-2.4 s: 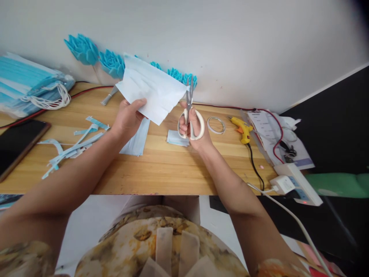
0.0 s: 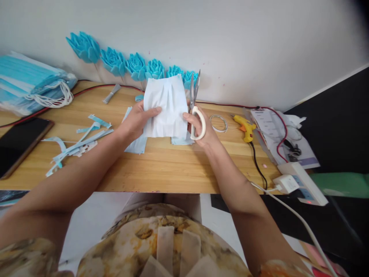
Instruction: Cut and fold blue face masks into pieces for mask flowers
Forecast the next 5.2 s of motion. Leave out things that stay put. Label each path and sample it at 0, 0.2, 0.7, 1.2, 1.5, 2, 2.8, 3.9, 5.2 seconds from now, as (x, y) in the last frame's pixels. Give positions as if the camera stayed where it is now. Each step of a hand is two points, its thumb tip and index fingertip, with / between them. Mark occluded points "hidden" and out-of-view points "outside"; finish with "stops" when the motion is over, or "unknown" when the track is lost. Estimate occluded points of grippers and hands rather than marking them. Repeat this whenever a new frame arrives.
pale blue-white pleated face mask: (165, 107) (172, 116) (169, 124) (169, 125) (171, 125) (160, 118) (166, 134) (178, 134) (153, 104)
white-handled scissors: (194, 108) (199, 106) (199, 107) (194, 108) (196, 107) (199, 112) (211, 128) stops
left hand: (165, 109)/(164, 102) (171, 116)/(170, 112) (163, 105)/(162, 114) (166, 107)/(164, 116) (170, 115)/(169, 118) (160, 105)/(161, 107) (176, 124)/(171, 126) (173, 126)/(183, 124) unknown
right hand: (182, 113)/(181, 103) (187, 110)/(186, 101) (186, 112)/(181, 104) (181, 114)/(182, 104) (183, 112)/(183, 102) (189, 113)/(193, 106) (174, 117)/(176, 123) (181, 110)/(182, 118) (171, 120)/(177, 128)

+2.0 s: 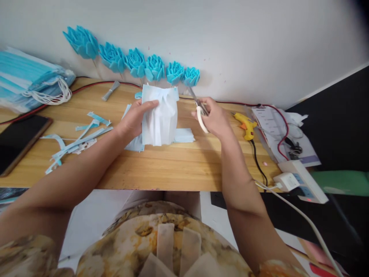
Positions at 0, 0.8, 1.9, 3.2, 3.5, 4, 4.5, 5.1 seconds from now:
pale blue-white pleated face mask: (160, 115) (166, 131) (178, 131) (153, 100) (156, 102) (160, 102) (168, 114) (169, 118)
white-handled scissors: (199, 109) (211, 125) stops
left hand: (160, 102)/(161, 104) (176, 121)/(171, 123) (173, 123)/(183, 121) unknown
right hand: (190, 110)/(193, 103) (174, 114)/(176, 120) (181, 107)/(182, 115) (171, 117)/(177, 125) (171, 117)/(177, 127) (172, 116)/(176, 126) (186, 104)/(185, 117) (187, 104)/(184, 114)

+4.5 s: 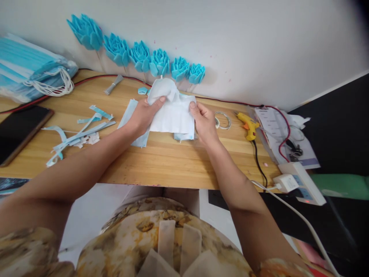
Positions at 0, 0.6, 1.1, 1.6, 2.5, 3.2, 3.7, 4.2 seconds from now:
pale blue-white pleated face mask: (172, 111) (173, 115) (174, 118) (176, 117) (174, 121) stops
left hand: (167, 96)/(166, 103) (166, 93)/(165, 113) (163, 93)/(162, 106) (166, 95)/(163, 108) unknown
right hand: (191, 100)/(189, 115) (192, 100)/(187, 112) (187, 103)/(193, 117) (196, 100)/(195, 117) (195, 100)/(194, 115) (191, 101)/(192, 115) (192, 100)/(196, 117) (196, 98)/(197, 115)

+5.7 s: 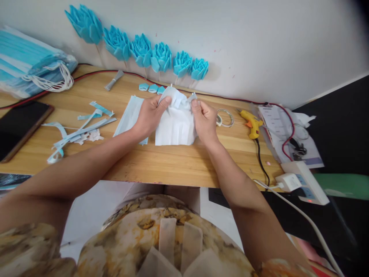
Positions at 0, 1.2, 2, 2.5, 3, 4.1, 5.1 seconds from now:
left hand: (173, 95)/(166, 110) (171, 95)/(161, 109) (175, 96)/(161, 110) (176, 96)/(159, 111) (177, 98)/(160, 114) (171, 99)/(161, 113) (163, 89)/(152, 107)
right hand: (194, 98)/(200, 115) (194, 98)/(198, 114) (199, 98)/(203, 117) (199, 99)/(203, 118) (205, 96)/(206, 116) (196, 98)/(196, 116) (188, 102)/(190, 117)

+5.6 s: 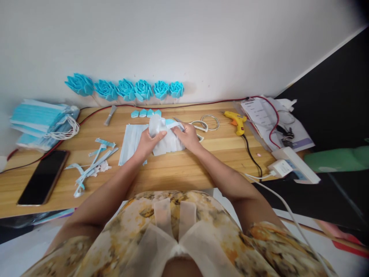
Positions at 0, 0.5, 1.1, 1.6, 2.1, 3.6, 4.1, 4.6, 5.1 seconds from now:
pale blue-white pleated face mask: (166, 135) (167, 142) (166, 138) (164, 132) (164, 133) (158, 128) stops
left hand: (166, 131)/(161, 131) (168, 134)/(161, 142) (162, 129)/(154, 138) (165, 129)/(161, 131) (172, 135)/(167, 132) (156, 124)/(153, 128) (157, 124)/(155, 129) (157, 125)/(153, 132) (162, 127)/(160, 132)
right hand: (171, 126)/(173, 133) (168, 128)/(173, 138) (175, 120)/(182, 132) (172, 122)/(181, 134) (171, 124)/(178, 134) (175, 123)/(180, 135) (169, 127)/(177, 135) (171, 124)/(181, 134) (167, 127)/(177, 137)

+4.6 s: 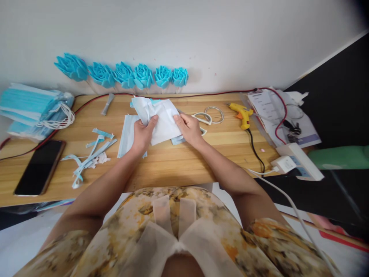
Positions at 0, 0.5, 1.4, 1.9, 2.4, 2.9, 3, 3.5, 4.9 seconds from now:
pale blue-white pleated face mask: (159, 119) (159, 122) (168, 125) (167, 133) (167, 130) (168, 140) (169, 141) (169, 144) (169, 130)
left hand: (158, 115)/(154, 124) (164, 119)/(161, 124) (162, 117)/(155, 129) (159, 115)/(155, 127) (157, 113)/(157, 121) (165, 119)/(160, 127) (166, 119)/(161, 128) (166, 119)/(155, 131) (162, 116)/(157, 128)
right hand: (174, 115)/(183, 127) (169, 118)/(179, 129) (177, 111)/(182, 121) (174, 115)/(182, 126) (177, 112)/(185, 124) (172, 117)/(171, 120) (173, 116)/(173, 122) (169, 119)/(174, 127) (175, 113)/(184, 123)

